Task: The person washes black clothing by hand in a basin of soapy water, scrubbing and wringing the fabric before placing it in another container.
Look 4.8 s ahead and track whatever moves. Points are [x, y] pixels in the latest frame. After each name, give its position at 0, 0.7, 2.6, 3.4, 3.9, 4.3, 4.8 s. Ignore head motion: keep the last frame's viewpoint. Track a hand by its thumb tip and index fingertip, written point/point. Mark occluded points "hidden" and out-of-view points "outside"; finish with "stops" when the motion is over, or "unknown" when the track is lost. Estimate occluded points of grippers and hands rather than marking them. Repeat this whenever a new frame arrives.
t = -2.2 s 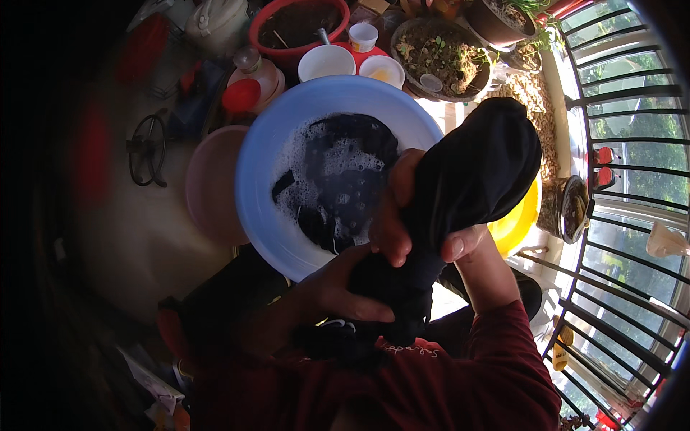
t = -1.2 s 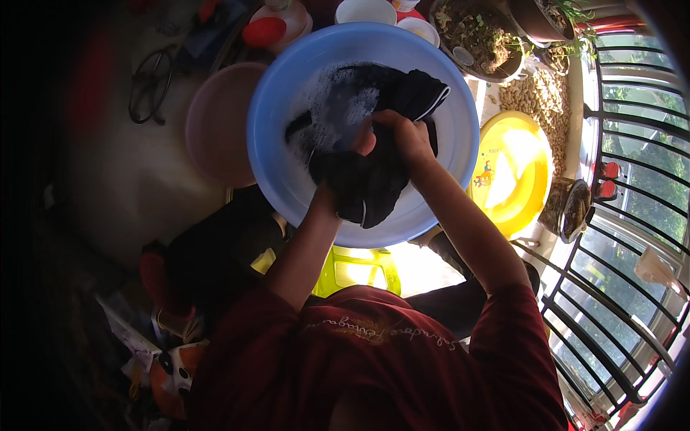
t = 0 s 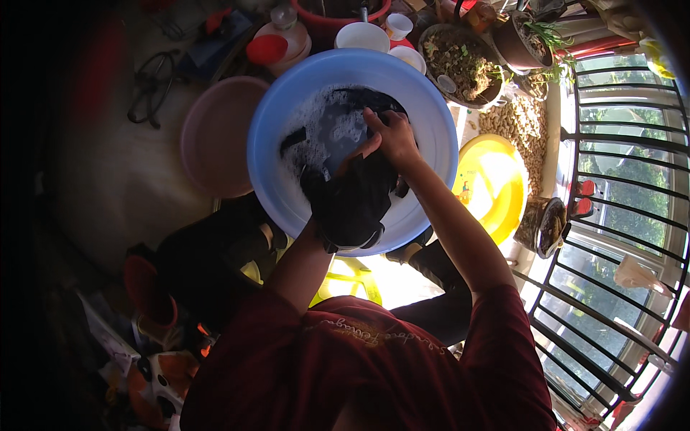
black garment with white trim: [356, 192] [337, 202] [386, 154] [384, 180] [360, 207] [400, 153] [397, 176]
left hand: [368, 136]/[393, 138] [384, 170]/[384, 158] [386, 214]/[405, 211] [347, 113]/[347, 93] [360, 169]/[343, 157] [321, 99]/[320, 90] [427, 243]/[428, 247]
right hand: [367, 111]/[381, 118] [343, 224]/[324, 213] [386, 104]/[394, 94] [431, 184]/[425, 152] [366, 279]/[375, 270] [449, 163]/[463, 149] [405, 137]/[404, 135]

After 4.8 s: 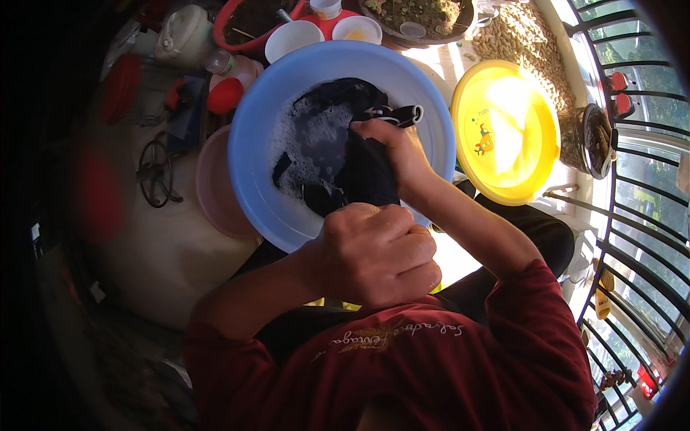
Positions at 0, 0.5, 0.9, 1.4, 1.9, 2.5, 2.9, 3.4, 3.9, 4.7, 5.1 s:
black garment with white trim: [369, 172] [354, 148] [329, 124] [261, 132] [126, 238] [222, 188] [236, 188] stops
black garment with white trim: [321, 138] [321, 138] [321, 138] [321, 138] [321, 138] [321, 138] [321, 138] [327, 156] [322, 185] [320, 202] [259, 255]
left hand: [406, 250]/[401, 261] [394, 215]/[386, 217] [270, 171]/[297, 137] [255, 193]/[201, 121] [109, 228]/[74, 198] [206, 195]/[193, 191] [218, 193]/[207, 189] [204, 177]/[199, 168] [338, 167]/[329, 149] [342, 185]/[330, 161] [361, 197]/[335, 141]
right hand: [359, 127]/[361, 123] [345, 100]/[348, 94] [363, 29]/[342, 40] [264, 100]/[260, 87] [344, 104]/[335, 86] [372, 151]/[365, 146] [383, 155]/[378, 150] [369, 124]/[388, 84] [357, 159]/[353, 151] [434, 106]/[368, 87] [390, 71]/[264, 55]

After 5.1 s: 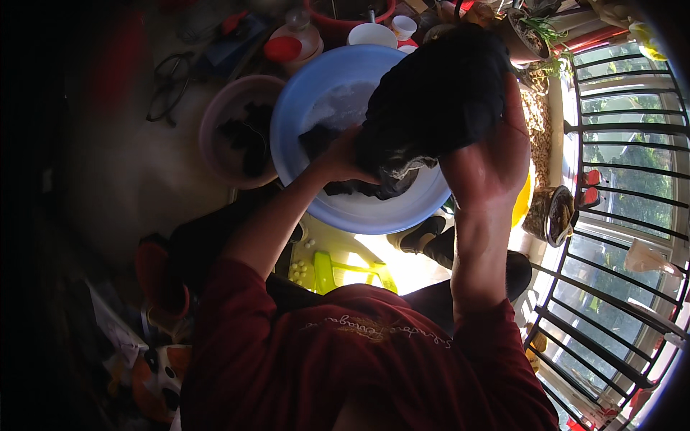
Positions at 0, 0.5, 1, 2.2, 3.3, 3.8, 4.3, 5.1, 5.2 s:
black garment with white trim: [420, 113] [369, 97] [343, 120] [363, 132] [353, 130] [344, 138] [357, 131] [346, 138] [344, 138]
left hand: [375, 177]/[376, 124] [335, 124]/[341, 98] [311, 95]/[317, 94] [382, 114]/[399, 125] [370, 126]/[384, 129] [359, 137]/[352, 127] [376, 120]/[382, 125] [366, 130]/[358, 127] [362, 124]/[361, 126]
right hand: [509, 80]/[479, 40] [484, 85]/[475, 66] [420, 106]/[411, 103] [408, 156]/[396, 147] [361, 166]/[364, 150] [380, 163]/[383, 141] [355, 181]/[355, 163] [391, 155]/[390, 143] [389, 151]/[386, 138]

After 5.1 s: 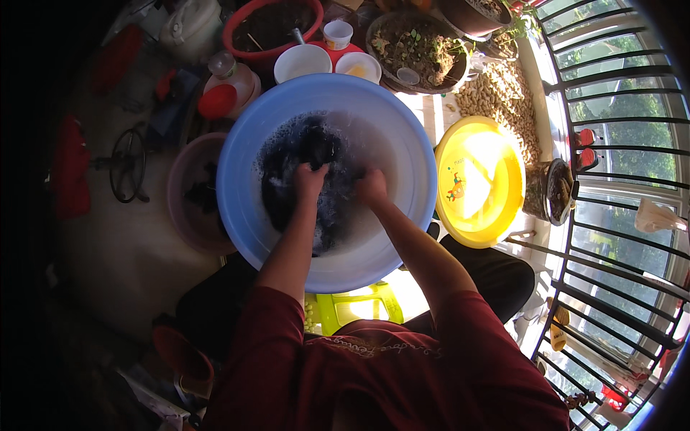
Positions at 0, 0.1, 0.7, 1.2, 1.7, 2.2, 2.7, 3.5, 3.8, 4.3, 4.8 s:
left hand: [324, 165]/[317, 163] [317, 162]/[318, 163] [318, 165]/[330, 165] [321, 155]/[330, 161] [321, 170]/[335, 165] [317, 160]/[318, 170] [316, 175]/[333, 169] [318, 154]/[334, 157] [316, 173]/[334, 170] [325, 164]/[314, 165] [308, 168]/[323, 167]
right hand: [358, 184]/[353, 172] [351, 187]/[344, 174] [351, 166]/[357, 163] [333, 190]/[336, 182] [341, 162]/[350, 166] [337, 180]/[344, 173] [320, 182]/[334, 179] [314, 225]/[311, 200] [326, 183]/[334, 178] [356, 190]/[350, 171] [309, 217]/[312, 201]

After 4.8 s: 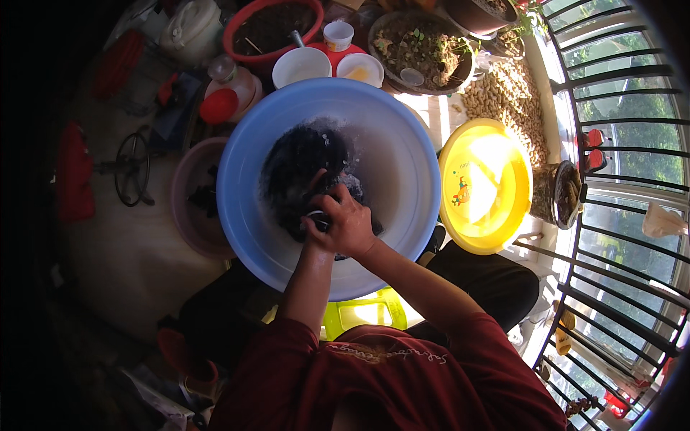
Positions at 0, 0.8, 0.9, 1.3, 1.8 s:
black garment with white trim: [310, 185] [313, 184] [320, 182] [319, 186] [326, 202]
left hand: [313, 172]/[328, 171] [317, 153]/[337, 158] [321, 156]/[346, 158] [321, 178]/[336, 167] [299, 175]/[322, 164]
right hand: [312, 224]/[316, 208] [353, 189]/[349, 181] [335, 220]/[337, 212] [334, 186]/[345, 168] [306, 227]/[309, 209]

